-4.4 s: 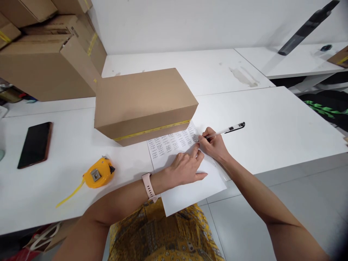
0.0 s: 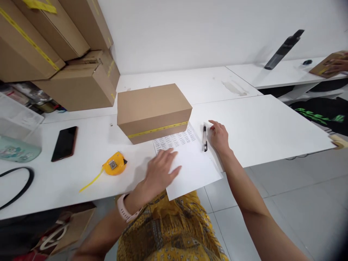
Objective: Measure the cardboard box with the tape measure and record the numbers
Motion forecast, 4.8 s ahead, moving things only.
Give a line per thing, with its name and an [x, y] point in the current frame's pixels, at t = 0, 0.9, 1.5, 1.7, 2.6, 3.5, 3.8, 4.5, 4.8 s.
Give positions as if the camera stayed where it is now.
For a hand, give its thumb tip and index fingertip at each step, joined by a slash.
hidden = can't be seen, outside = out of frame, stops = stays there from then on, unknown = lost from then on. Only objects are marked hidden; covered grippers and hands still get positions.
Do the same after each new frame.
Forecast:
yellow tape measure: [115, 165] [160, 163] [118, 125] [93, 110] [104, 109] [102, 116] [170, 170] [183, 149] [174, 149]
left hand: [177, 165]/[176, 154] [149, 171]/[158, 160] [104, 123]/[116, 122] [80, 102]/[92, 106] [96, 99]/[104, 107] [90, 114]/[103, 117] [155, 175]/[162, 162] [178, 139]/[176, 142] [167, 145]/[169, 145]
right hand: [214, 131]/[208, 123] [178, 155]/[169, 173] [186, 93]/[193, 103] [192, 82]/[195, 88] [172, 94]/[176, 101] [175, 84]/[180, 91] [154, 82]/[159, 89] unknown

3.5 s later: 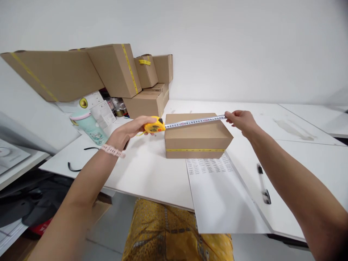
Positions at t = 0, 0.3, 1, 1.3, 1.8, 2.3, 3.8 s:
brown cardboard box with yellow tape: [197, 136] [197, 136] [197, 136] [197, 136] [195, 135] [199, 125] [198, 125]
yellow tape measure: [154, 125] [200, 194] [222, 175] [209, 173] [159, 152] [171, 148] [211, 196]
left hand: [158, 123]/[162, 126] [205, 187]/[204, 179] [231, 162]/[221, 165] [219, 163]/[214, 166] [164, 148]/[162, 144] [182, 145]/[177, 138] [225, 200]/[213, 184]
right hand: [224, 113]/[228, 119] [205, 109]/[207, 114] unknown

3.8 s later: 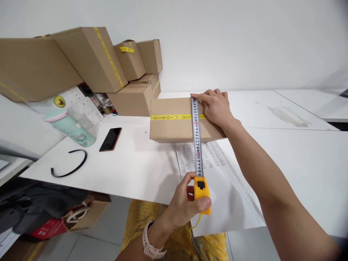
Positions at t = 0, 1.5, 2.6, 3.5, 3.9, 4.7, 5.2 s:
brown cardboard box with yellow tape: [188, 120] [186, 131] stops
yellow tape measure: [202, 194] [193, 226] [151, 172] stops
black and white pen: [258, 201] [258, 201] [267, 193] [193, 169] [194, 163] stops
left hand: [212, 202]/[203, 183] [198, 253]/[185, 191] [193, 225]/[194, 188] [181, 199]/[187, 182] stops
right hand: [203, 97]/[190, 96] [209, 205]/[210, 210] [259, 186]/[258, 175] [182, 168]/[187, 168] [183, 167]/[189, 170] [185, 169]/[191, 174] [185, 170]/[191, 174]

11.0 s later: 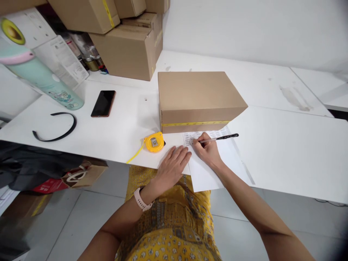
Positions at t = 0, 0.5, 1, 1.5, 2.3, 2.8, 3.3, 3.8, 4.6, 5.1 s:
yellow tape measure: [154, 142] [154, 142] [154, 142] [155, 142] [171, 122] [132, 86] [135, 82] [137, 83] [205, 172] [226, 149]
black and white pen: [216, 138] [217, 139] [243, 149] [250, 149] [253, 157] stops
left hand: [182, 169]/[190, 154] [181, 168]/[190, 154] [183, 169]/[190, 155] [159, 150]/[154, 136] [169, 118]/[167, 114] [132, 71]/[136, 81] [136, 69]/[141, 79] [136, 69]/[143, 79] [231, 185]/[216, 158] [261, 147]/[228, 141]
right hand: [193, 141]/[199, 145] [193, 141]/[199, 145] [214, 136]/[217, 139] [258, 144]/[255, 141] [241, 97]/[235, 121] [233, 84]/[236, 94] [227, 84]/[220, 90] [225, 84]/[220, 91] [215, 62]/[213, 68] [206, 67]/[204, 75]

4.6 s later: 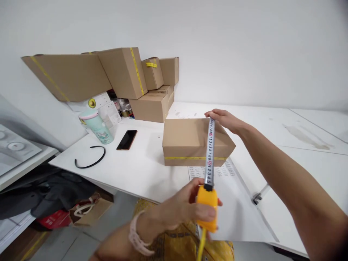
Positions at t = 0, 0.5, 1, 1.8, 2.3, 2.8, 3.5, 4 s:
brown cardboard box with yellow tape: [196, 141] [196, 141] [196, 141] [198, 132] [198, 128] stops
yellow tape measure: [207, 207] [225, 184] [214, 189] [162, 142] [211, 188] [214, 195] [205, 192] [204, 192]
left hand: [217, 210]/[212, 190] [239, 180]/[223, 175] [227, 193]/[211, 174] [171, 143]/[164, 133] [224, 200]/[212, 179] [227, 208]/[213, 184] [215, 206]/[205, 182] [215, 207]/[204, 182]
right hand: [208, 114]/[208, 117] [202, 118]/[202, 122] [221, 97]/[212, 104] [220, 112]/[218, 117] [219, 109]/[211, 105] [216, 109]/[204, 108] stops

